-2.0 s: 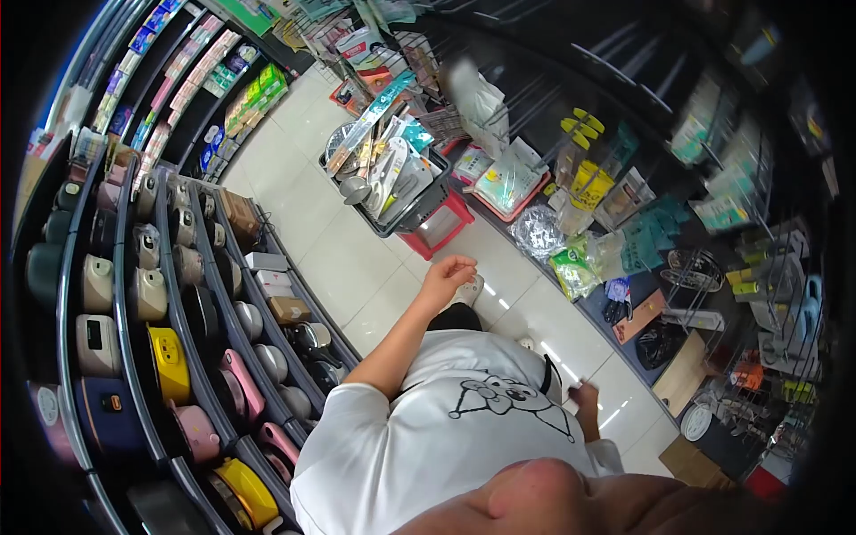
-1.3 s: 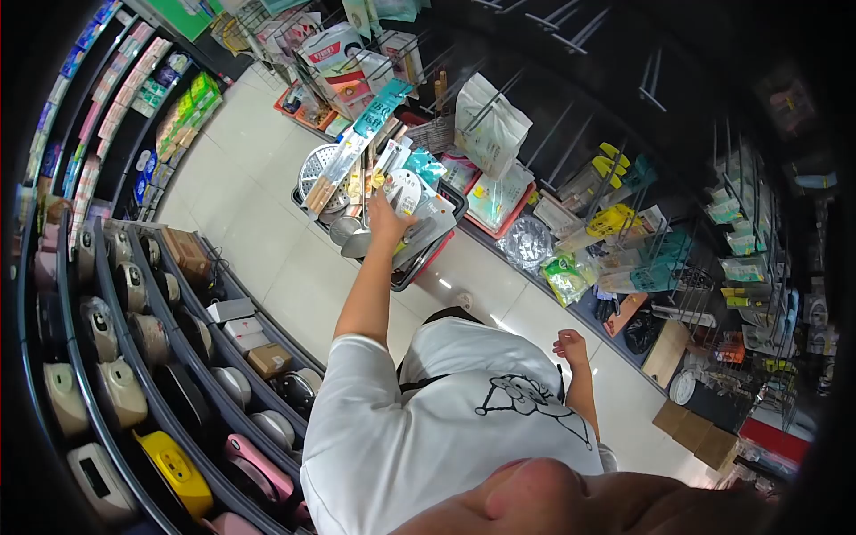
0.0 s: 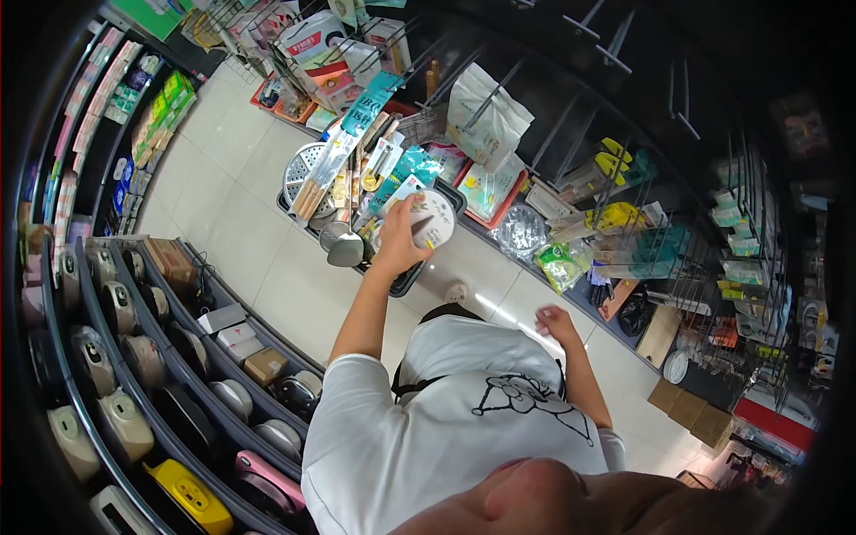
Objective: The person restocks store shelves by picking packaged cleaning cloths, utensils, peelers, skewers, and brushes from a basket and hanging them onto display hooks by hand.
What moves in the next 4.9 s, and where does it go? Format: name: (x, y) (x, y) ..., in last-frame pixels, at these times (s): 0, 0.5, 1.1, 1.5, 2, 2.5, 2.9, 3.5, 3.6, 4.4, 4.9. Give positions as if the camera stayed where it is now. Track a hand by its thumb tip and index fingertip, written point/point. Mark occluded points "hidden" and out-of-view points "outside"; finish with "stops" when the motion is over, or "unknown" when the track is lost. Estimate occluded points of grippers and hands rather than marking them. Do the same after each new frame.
white kitchen scissors on a white card: (420, 223) (443, 257) (532, 257) (656, 382) (661, 482) (692, 473) (720, 443) (754, 393) (753, 390) (760, 356) (760, 346)
left hand: (431, 250)/(410, 195) (455, 285)/(456, 226) (456, 226)/(457, 212) (593, 362)/(602, 338) (626, 480)/(638, 463) (662, 472)/(667, 461) (691, 446)/(692, 438) (705, 403)/(705, 396) (704, 406)/(704, 400) (698, 429)/(696, 423) (660, 451)/(659, 444)
right hand: (537, 315)/(537, 313) (478, 255)/(479, 252) (581, 276)/(570, 265) (662, 399)/(663, 382) (658, 481)/(663, 469) (685, 478)/(689, 466) (719, 450)/(720, 439) (758, 394)/(757, 386) (758, 391)/(757, 383) (764, 363)/(761, 357) (699, 387)/(701, 383)

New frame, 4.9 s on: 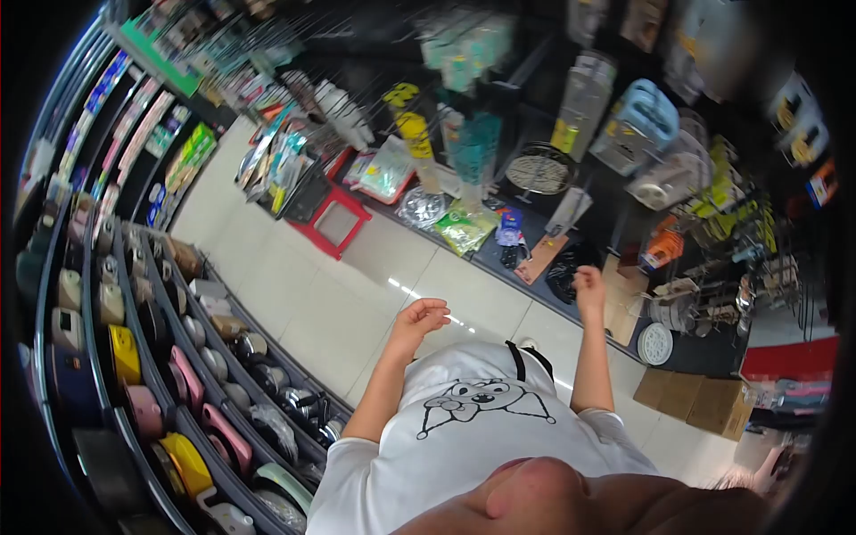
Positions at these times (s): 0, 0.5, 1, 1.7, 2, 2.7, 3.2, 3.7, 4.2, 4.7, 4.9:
green-handled peeler on a gray card: hidden (287, 179) (287, 179) (287, 179) (287, 179) (281, 179) (298, 158) (337, 145) (443, 147) (531, 155) (536, 152)
left hand: (441, 313)/(445, 306) (340, 305)/(344, 301) (302, 230)/(305, 228) (280, 161)/(284, 160) (254, 167)/(258, 166) (242, 186)/(245, 185) (275, 155)/(278, 145) (316, 137)/(322, 129) (352, 156)/(361, 148) (367, 173)/(374, 168) (367, 173)/(374, 168)
right hand: (579, 274)/(580, 269) (459, 269)/(461, 261) (383, 205)/(385, 201) (358, 176)/(361, 172) (304, 161)/(310, 155) (277, 157)/(280, 161) (285, 132)/(288, 136) (312, 130)/(322, 128) (430, 128)/(441, 126) (542, 137)/(546, 138) (548, 134)/(552, 136)

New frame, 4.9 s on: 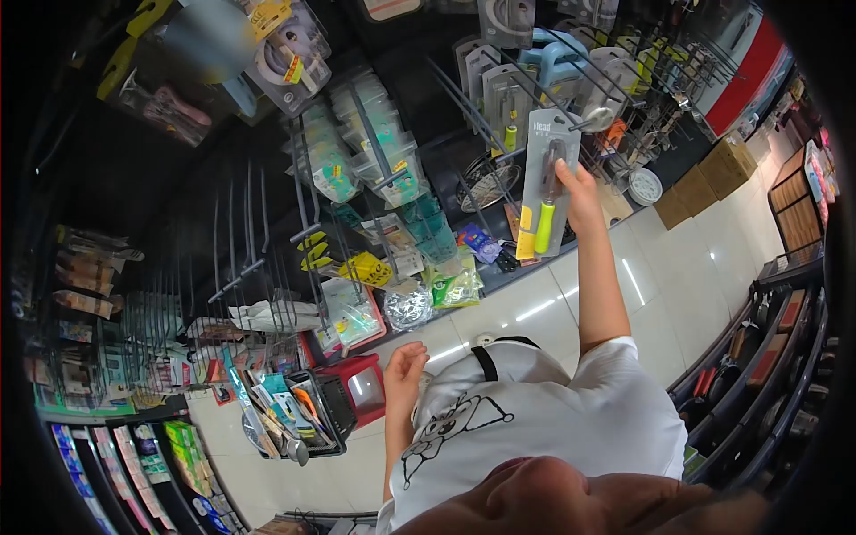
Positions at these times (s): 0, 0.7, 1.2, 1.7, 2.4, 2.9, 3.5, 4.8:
green-handled peeler on a gray card: (547, 185) hidden hidden hidden hidden hidden (507, 126) (507, 126)
teal pack of BBQ skewers: (243, 399) (243, 399) (243, 399) (249, 403) (259, 401) (262, 427) (490, 329) (491, 306)
left hand: (424, 358)/(421, 347) (380, 375)/(377, 366) (301, 417)/(297, 411) (261, 436)/(246, 437) (257, 437)/(249, 435) (281, 483)/(266, 482) (443, 409)/(431, 394) (429, 272)/(425, 273)
right hand: (559, 162)/(549, 158) (529, 155)/(542, 147) (360, 341)/(358, 335) (333, 391)/(330, 385) (347, 400)/(343, 394) (380, 395)/(376, 387) (510, 353)/(498, 338) (456, 291)/(457, 297)

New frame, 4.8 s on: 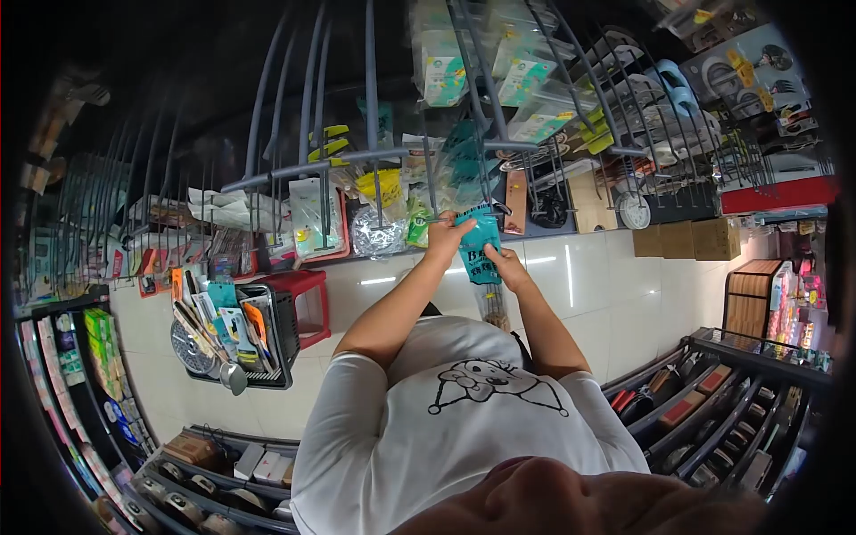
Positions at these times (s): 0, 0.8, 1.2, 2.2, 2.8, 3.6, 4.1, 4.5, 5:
teal pack of BBQ skewers: (486, 267) (481, 254) (480, 252) (467, 184) stops
black-handled steel ladle with a label card: (209, 341) (209, 341) (209, 341) (209, 341) (209, 341) (208, 352) (200, 346) (221, 314) (420, 338)
left hand: (474, 222)/(467, 219) (477, 199)/(475, 195) (481, 197)/(477, 195) (454, 232)/(446, 224) (348, 396)/(347, 395) (214, 361)/(212, 364) (207, 358)/(206, 359) (227, 346)/(223, 343) (398, 383)/(390, 378)
right hand: (485, 248)/(479, 253) (488, 225)/(480, 233) (489, 227)/(481, 237) (522, 299)/(518, 302) (509, 342)/(509, 341) (408, 333)/(411, 333) (414, 341)/(419, 341) (347, 331)/(348, 327) (420, 362)/(405, 344)

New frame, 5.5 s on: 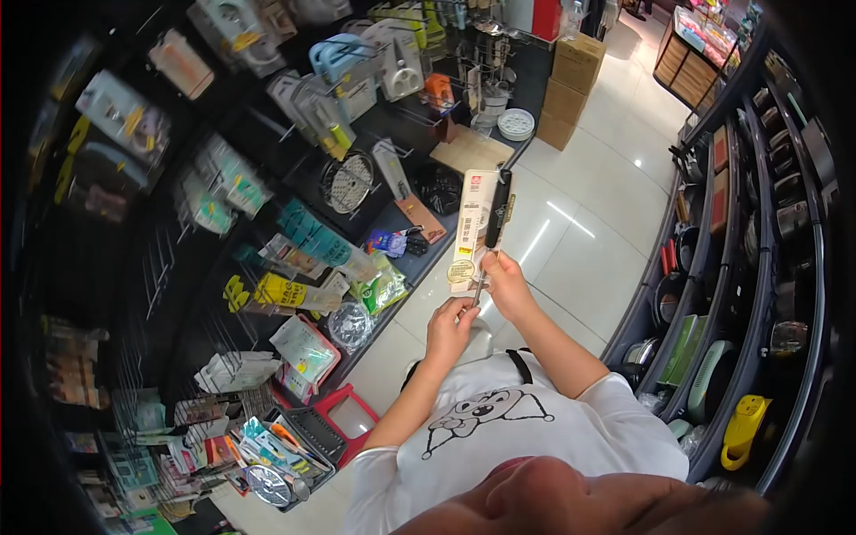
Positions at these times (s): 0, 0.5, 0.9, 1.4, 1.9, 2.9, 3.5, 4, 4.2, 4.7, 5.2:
black-handled steel ladle with a label card: (487, 261) (509, 183) (562, 107) (552, 65) (552, 73) (533, 86) (531, 86) (531, 84) (530, 86) (530, 84) (521, 80)
left hand: (474, 311)/(469, 304) (504, 217)/(500, 213) (506, 128)/(505, 127) (468, 107)/(467, 107) (500, 97)/(498, 98) stops
right hand: (485, 256)/(470, 252) (517, 165)/(498, 175) (567, 93)/(555, 102) (555, 50)/(550, 59) (549, 59)/(549, 68) (529, 74)/(528, 83) (527, 75)/(526, 83) (527, 73)/(527, 81) (526, 75)/(527, 83) (527, 75)/(529, 81) (518, 73)/(521, 79)

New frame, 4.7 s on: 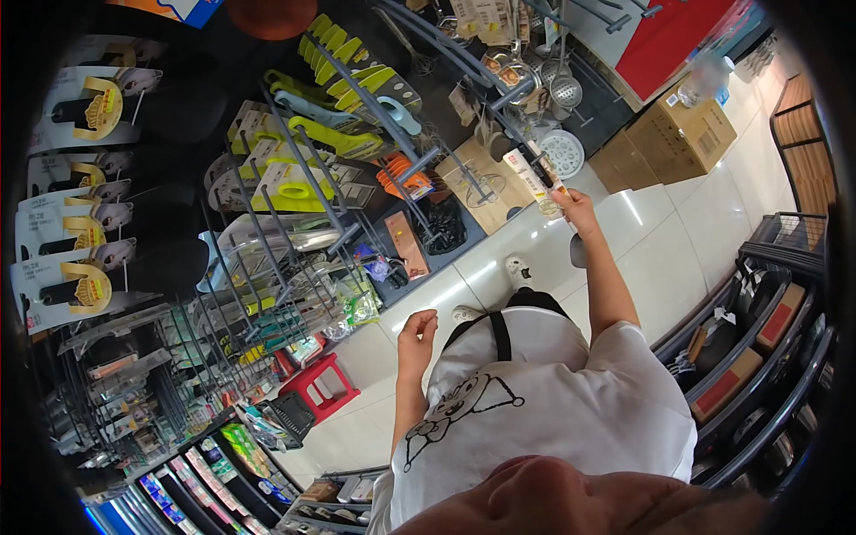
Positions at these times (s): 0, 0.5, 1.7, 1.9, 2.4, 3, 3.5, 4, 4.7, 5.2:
black-handled steel ladle with a label card: (556, 201) (545, 185) hidden hidden hidden hidden hidden hidden hidden hidden
light-blue utensil on a gray and yellow card: hidden hidden hidden hidden hidden (270, 431) (270, 431) (267, 429) (242, 445) (281, 447)
left hand: (434, 322)/(434, 314) (438, 317)/(438, 309) (419, 411)/(419, 407) (428, 448)/(431, 447) (418, 460)/(421, 459) (374, 462)/(376, 461) (299, 449)/(297, 451) (262, 431)/(257, 431) (229, 448)/(230, 447) (257, 454)/(257, 452)
right hand: (553, 192)/(555, 200) (539, 183)/(543, 189) (529, 275)/(537, 274) (520, 320)/(527, 318) (462, 332)/(467, 333) (320, 363)/(323, 362) (327, 357)/(330, 360) (307, 395)/(310, 393) (313, 406)/(316, 404) (295, 469)/(292, 458)

